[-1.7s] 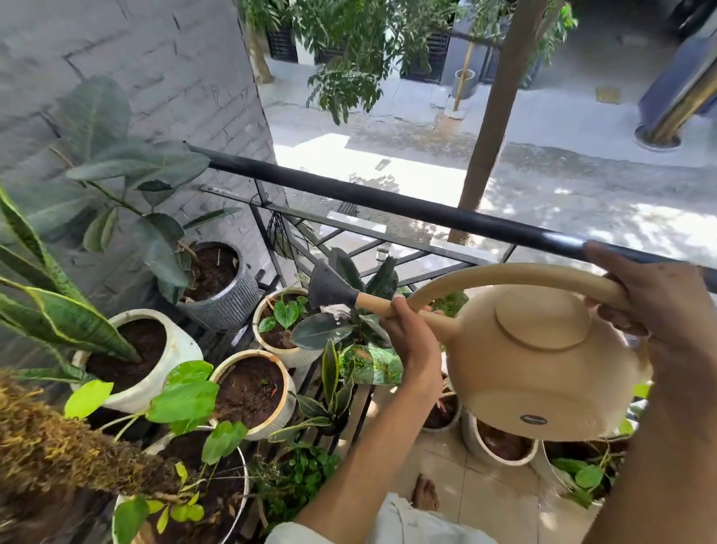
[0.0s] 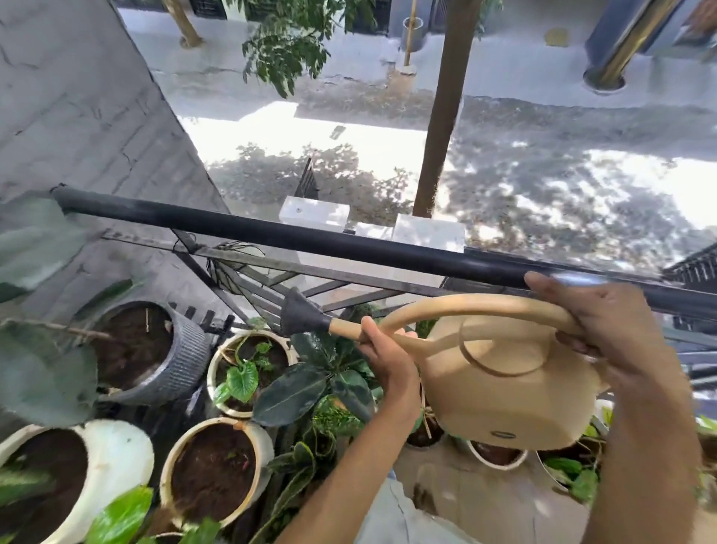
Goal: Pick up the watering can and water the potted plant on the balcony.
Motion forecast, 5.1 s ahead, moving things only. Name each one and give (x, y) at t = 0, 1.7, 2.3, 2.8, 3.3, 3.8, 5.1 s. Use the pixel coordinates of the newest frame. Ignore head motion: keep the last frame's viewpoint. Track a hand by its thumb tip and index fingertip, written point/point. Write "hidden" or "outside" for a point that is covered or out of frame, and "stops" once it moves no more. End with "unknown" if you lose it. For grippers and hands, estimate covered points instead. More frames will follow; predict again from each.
beige watering can: (504, 376) hidden outside outside outside outside outside

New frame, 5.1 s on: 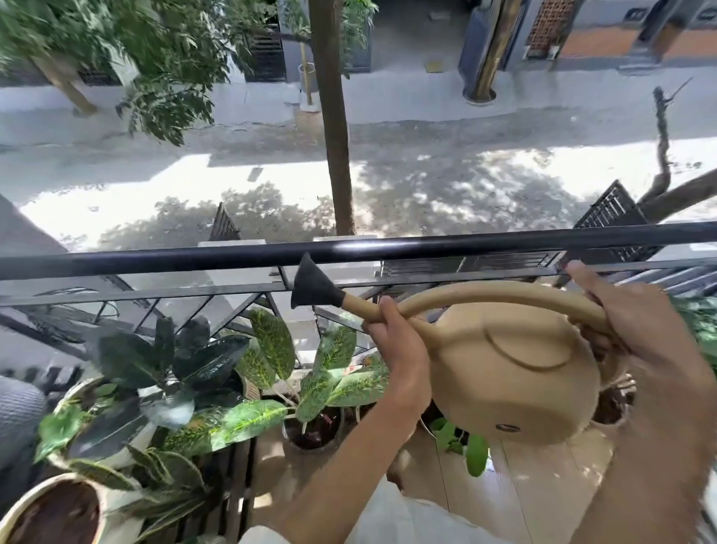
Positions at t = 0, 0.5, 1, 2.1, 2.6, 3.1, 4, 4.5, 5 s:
beige watering can: (510, 365) hidden hidden (696, 396) (698, 378) (694, 370) (702, 362) (685, 373) (637, 374)

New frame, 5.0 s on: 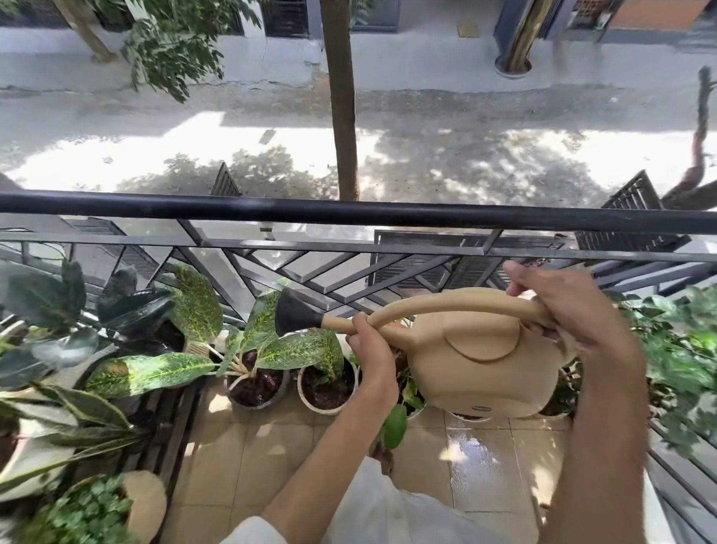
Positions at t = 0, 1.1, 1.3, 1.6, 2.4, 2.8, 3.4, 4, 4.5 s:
beige watering can: (482, 357) (493, 440) (526, 458) (573, 475) (619, 465) (620, 468) (609, 459) (618, 453) (641, 454)
left hand: (363, 316)/(371, 321) (433, 322)/(419, 335) (447, 337)/(434, 354) (467, 355)/(473, 371) (486, 358)/(502, 370) (491, 361)/(505, 376) (475, 364)/(491, 375) (480, 357)/(473, 371) (538, 345)/(510, 352)
right hand: (505, 261)/(510, 297) (528, 388)/(564, 459) (556, 403)/(599, 473) (589, 411)/(644, 468) (630, 403)/(681, 451) (626, 407)/(685, 455) (609, 405)/(663, 436) (635, 407)/(706, 456) (692, 435)/outside

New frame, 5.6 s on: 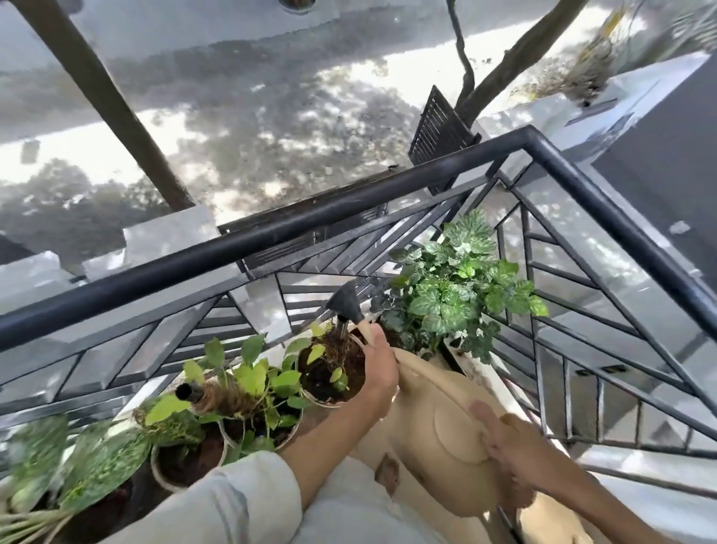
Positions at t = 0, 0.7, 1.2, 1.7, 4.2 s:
beige watering can: (446, 440) (503, 426) (514, 426) (528, 439) (517, 431)
left hand: (375, 320)/(387, 351) (398, 320)/(402, 336) (405, 308)/(407, 318) (411, 320)/(408, 330) (407, 317)/(398, 330)
right hand: (466, 403)/(509, 456) (517, 361)/(569, 414) (544, 358)/(583, 427) (557, 373)/(616, 419) (521, 345)/(571, 408)

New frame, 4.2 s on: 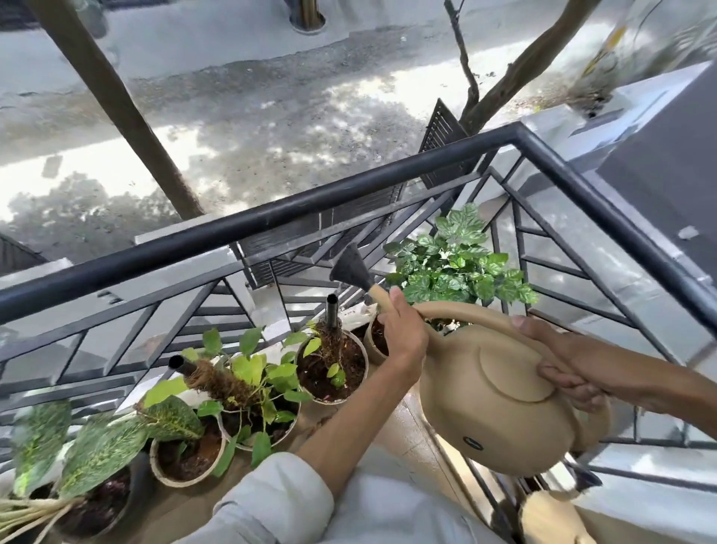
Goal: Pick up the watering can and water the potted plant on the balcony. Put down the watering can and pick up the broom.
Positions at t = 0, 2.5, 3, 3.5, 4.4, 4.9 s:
beige watering can: (495, 395) hidden hidden (471, 420) (480, 432) (480, 432)

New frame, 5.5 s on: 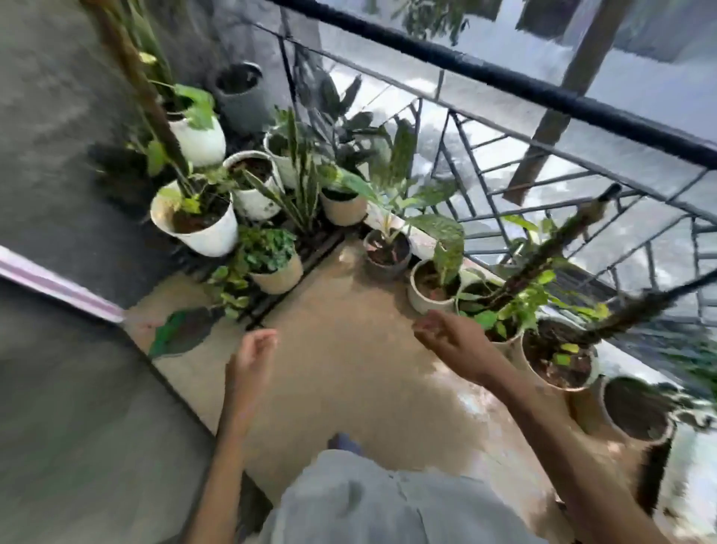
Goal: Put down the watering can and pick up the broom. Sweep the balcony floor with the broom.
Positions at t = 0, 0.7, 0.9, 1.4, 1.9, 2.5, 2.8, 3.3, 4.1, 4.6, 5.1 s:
pink-handled broom with green head: (123, 320) (123, 320) (123, 320) outside outside outside outside outside (199, 267) (207, 255) (70, 361)
left hand: (270, 339)/(275, 336) (74, 293)/(79, 292) (24, 261)/(28, 258) outside outside outside outside outside (165, 245)/(161, 252) (171, 237)/(174, 249) (13, 330)/(25, 334)
right hand: (407, 330)/(406, 331) (137, 231)/(132, 233) (77, 203)/(75, 207) (5, 174)/(9, 178) outside (68, 254)/(81, 254) (35, 335)/(73, 305) (39, 448)/(63, 438) (218, 278)/(229, 276) (225, 260)/(233, 262) (91, 384)/(102, 384)

